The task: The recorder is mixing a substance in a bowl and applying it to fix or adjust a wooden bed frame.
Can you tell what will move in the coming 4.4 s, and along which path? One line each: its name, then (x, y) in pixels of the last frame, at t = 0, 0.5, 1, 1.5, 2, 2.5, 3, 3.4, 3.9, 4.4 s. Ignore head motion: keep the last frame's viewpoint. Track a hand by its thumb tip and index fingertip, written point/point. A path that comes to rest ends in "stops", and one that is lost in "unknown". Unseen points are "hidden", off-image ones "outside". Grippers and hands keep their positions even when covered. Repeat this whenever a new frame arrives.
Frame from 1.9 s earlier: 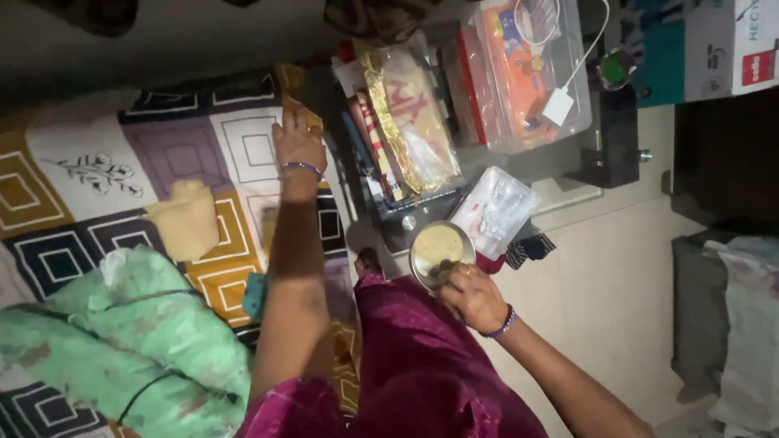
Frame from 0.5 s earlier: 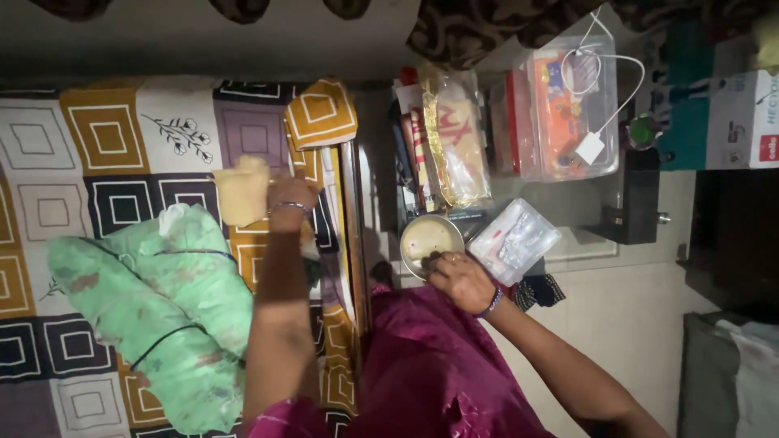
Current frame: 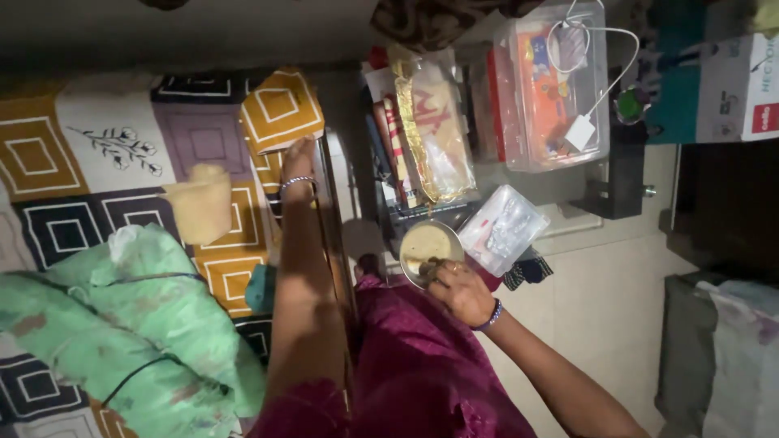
small steel bowl: (431, 253) (433, 262) (420, 317) (448, 383) outside outside outside outside outside outside
small dark scrub pad: (430, 270) (431, 280) (423, 338) (469, 431) outside outside outside hidden hidden hidden
square-patterned bedsheet: (152, 231) (132, 229) (212, 412) stops
left hand: (309, 138)/(309, 139) (215, 137)/(215, 141) (352, 293)/(358, 285) (432, 375)/(417, 350) (450, 432)/(434, 411) outside outside outside outside outside
right hand: (435, 296)/(431, 288) (441, 306)/(433, 299) (443, 358)/(431, 349) (489, 437)/(477, 437) outside outside outside outside outside outside

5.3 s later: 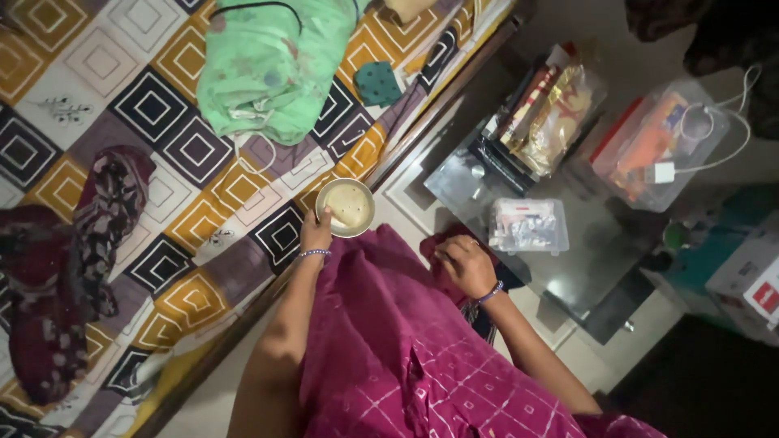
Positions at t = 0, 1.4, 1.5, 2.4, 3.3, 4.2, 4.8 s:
small steel bowl: (344, 207) (362, 194) (373, 197) (477, 220) (479, 188) stops
small dark scrub pad: hidden hidden hidden hidden hidden (485, 223) (515, 86)
left hand: (328, 207)/(323, 208) (344, 190)/(348, 171) (358, 190)/(363, 174) (448, 197)/(444, 191) (454, 135)/(456, 123) (446, 117)/(441, 94) (455, 110)/(431, 87)
right hand: (440, 257)/(441, 251) (396, 206)/(410, 207) (403, 205)/(417, 205) (488, 236)/(485, 239) (483, 204)/(483, 208) (481, 214)/(487, 218) (507, 92)/(523, 73)

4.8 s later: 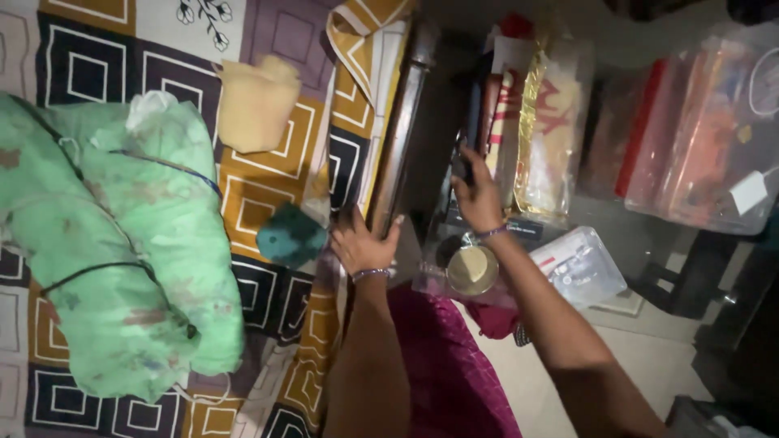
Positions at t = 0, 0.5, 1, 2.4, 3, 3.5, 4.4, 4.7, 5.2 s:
small dark scrub pad: (464, 167) (420, 39) hidden hidden hidden (427, 47) hidden hidden hidden
left hand: (399, 222)/(352, 205) (394, 219)/(351, 204) (395, 220)/(353, 205) (397, 228)/(356, 212) (397, 224)/(356, 210) (396, 223)/(354, 208) (376, 308)/(339, 285) (369, 294)/(331, 273) (376, 292)/(331, 275)
right hand: (456, 178)/(467, 145) (431, 49)/(428, 14) (430, 123)/(402, 87) (420, 165)/(406, 133) (439, 119)/(444, 99) (440, 92)/(423, 49) (395, 267)/(369, 243) (374, 302)/(356, 279) (389, 213)/(373, 189)

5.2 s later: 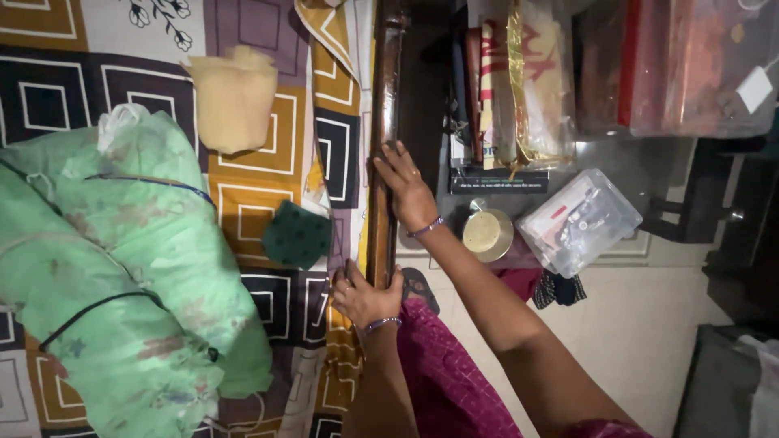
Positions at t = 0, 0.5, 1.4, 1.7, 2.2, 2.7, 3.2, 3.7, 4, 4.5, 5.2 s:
small dark scrub pad: hidden hidden hidden hidden (413, 125) (409, 225) (400, 170) (406, 235) (391, 192) (390, 268) (391, 306)
left hand: (397, 269)/(347, 261) (401, 268)/(352, 259) (404, 264)/(357, 257) (404, 264)/(357, 257) (403, 263)/(359, 258) (402, 267)/(358, 260) (404, 267)/(359, 262) (402, 277)/(360, 263) (406, 272)/(361, 264) (400, 299)/(361, 279) (396, 342)/(364, 327)
right hand: (395, 183)/(374, 160) (414, 146)/(394, 115) (421, 122)/(403, 92) (424, 157)/(412, 122) (416, 133)/(413, 107) (408, 245)/(406, 220) (415, 184)/(403, 162) (405, 258)/(386, 238) (408, 206)/(391, 185) (399, 276)/(385, 265) (404, 314)/(389, 299)

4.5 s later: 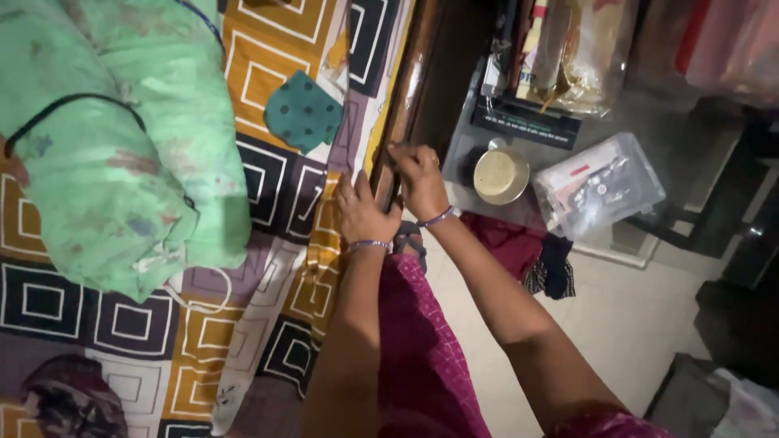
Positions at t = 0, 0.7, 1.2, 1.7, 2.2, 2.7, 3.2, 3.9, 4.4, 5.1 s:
small dark scrub pad: (396, 156) (386, 202) (401, 154) (413, 160) (417, 151) (405, 193) (405, 141) (423, 69) (399, 154) (369, 272)
left hand: (396, 204)/(360, 172) (381, 251)/(351, 227) (385, 248)/(351, 227) (384, 245)/(351, 225) (386, 244)/(352, 226) (385, 245)/(352, 227) (382, 247)/(352, 229) (384, 249)/(351, 230) (385, 248)/(352, 230) (362, 286)/(347, 266)
right hand: (402, 169)/(391, 148) (397, 216)/(386, 191) (407, 163)/(408, 146) (414, 169)/(415, 155) (413, 152)/(417, 139) (404, 192)/(406, 178) (417, 153)/(409, 132) (432, 87)/(425, 59) (409, 173)/(397, 151) (373, 290)/(363, 268)

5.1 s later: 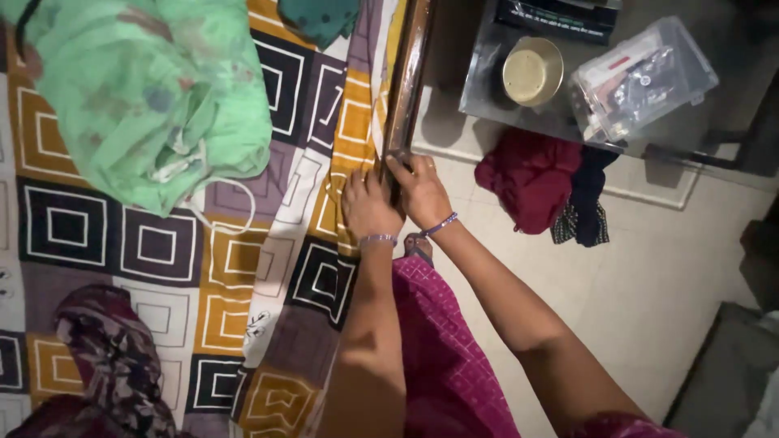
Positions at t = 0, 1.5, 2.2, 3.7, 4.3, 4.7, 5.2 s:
small dark scrub pad: (396, 164) (398, 189) (411, 144) (403, 170) (402, 176) (386, 254) (374, 296)
left hand: (388, 191)/(371, 169) (393, 225)/(360, 207) (394, 226)/(361, 206) (393, 230)/(359, 211) (392, 232)/(360, 215) (384, 255)/(355, 232) (374, 319)/(353, 293)
right hand: (401, 187)/(389, 157) (403, 195)/(402, 180) (409, 146)/(412, 130) (410, 176)/(407, 161) (411, 187)/(405, 167) (396, 262)/(388, 247) (381, 307)/(367, 296)

